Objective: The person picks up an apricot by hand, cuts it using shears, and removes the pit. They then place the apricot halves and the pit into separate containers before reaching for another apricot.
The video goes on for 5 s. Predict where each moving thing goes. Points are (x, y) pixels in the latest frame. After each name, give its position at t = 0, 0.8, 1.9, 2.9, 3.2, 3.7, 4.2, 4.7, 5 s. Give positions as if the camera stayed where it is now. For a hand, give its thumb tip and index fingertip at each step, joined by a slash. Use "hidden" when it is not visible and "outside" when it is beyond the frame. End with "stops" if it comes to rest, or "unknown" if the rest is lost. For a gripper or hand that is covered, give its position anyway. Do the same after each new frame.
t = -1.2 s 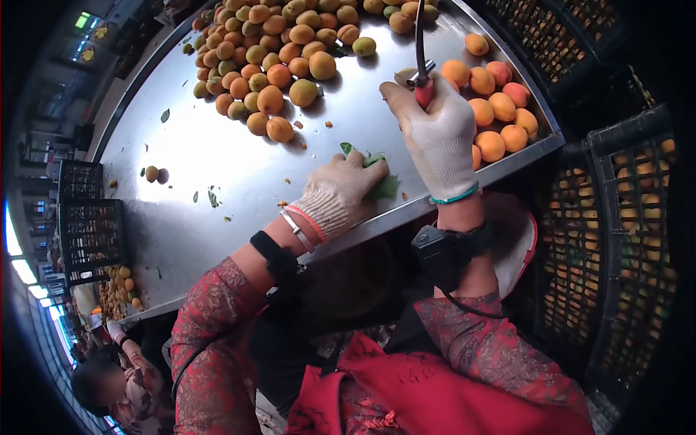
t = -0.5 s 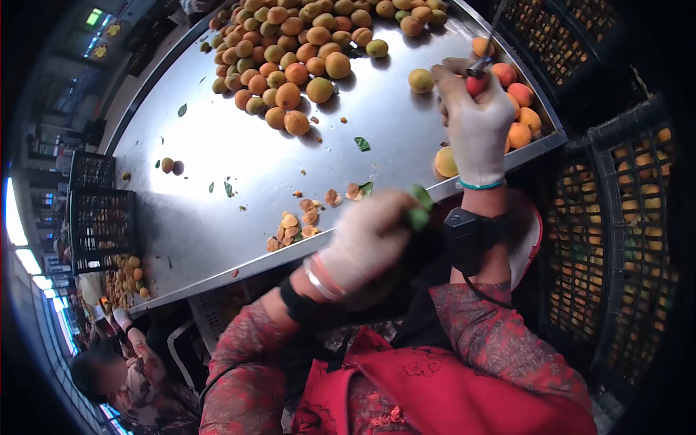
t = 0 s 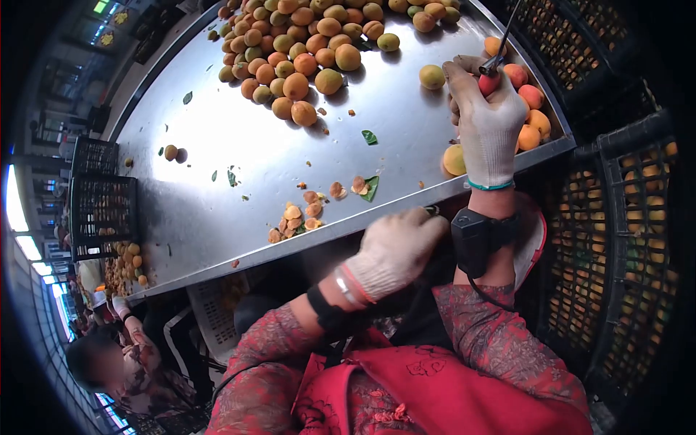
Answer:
red-handled cutting tool: (492, 67) (464, 70) (462, 70) (439, 70) (429, 73) (401, 81) (390, 88) (395, 84) (399, 83)
small dark green leaf: (370, 137) hidden (451, 201) (415, 212) stops
broad green leaf: (370, 188) (370, 188) hidden (298, 186) (320, 189) (344, 197) (321, 205) stops
handful of apricot scraps: (298, 219) (298, 219) (298, 219) (307, 216) (322, 209) (338, 208) hidden hidden hidden
left hand: (424, 238)/(436, 219) (369, 134)/(368, 125) (429, 242)/(438, 226) (293, 208)/(283, 189) (327, 211)/(311, 194) (337, 215)/(337, 215) (345, 283)/(343, 269) (295, 227)/(292, 231) (341, 244)/(339, 235)
right hand: (443, 70)/(453, 77) (422, 76)/(434, 79) (418, 79)/(428, 75) (399, 80)/(405, 76) (390, 84)/(399, 79) (372, 101)/(383, 97) (365, 110)/(378, 107) (369, 105)/(387, 107) (373, 106)/(385, 101)

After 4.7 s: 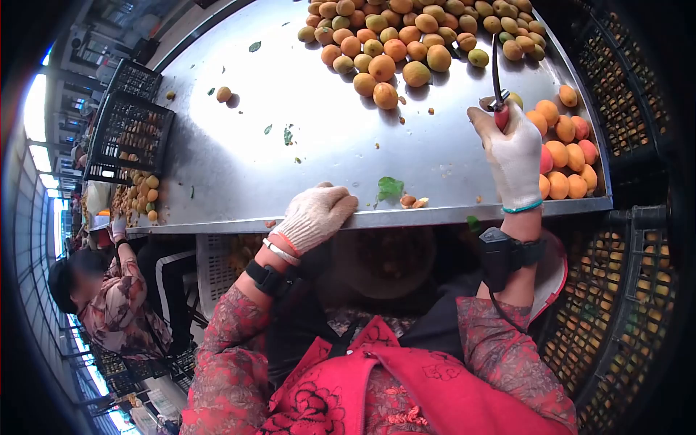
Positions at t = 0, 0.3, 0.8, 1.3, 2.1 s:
red-handled cutting tool: (499, 102) (500, 102) (500, 107) (496, 108) (446, 108)
left hand: (353, 203)/(346, 207) (401, 234)/(403, 224) (433, 235)/(423, 209) (417, 228)/(407, 215) (233, 105)/(223, 93)
right hand: (472, 111)/(484, 119) (473, 113)/(482, 113) (477, 114)/(487, 118) (469, 116)/(477, 116) (424, 112)/(434, 108)

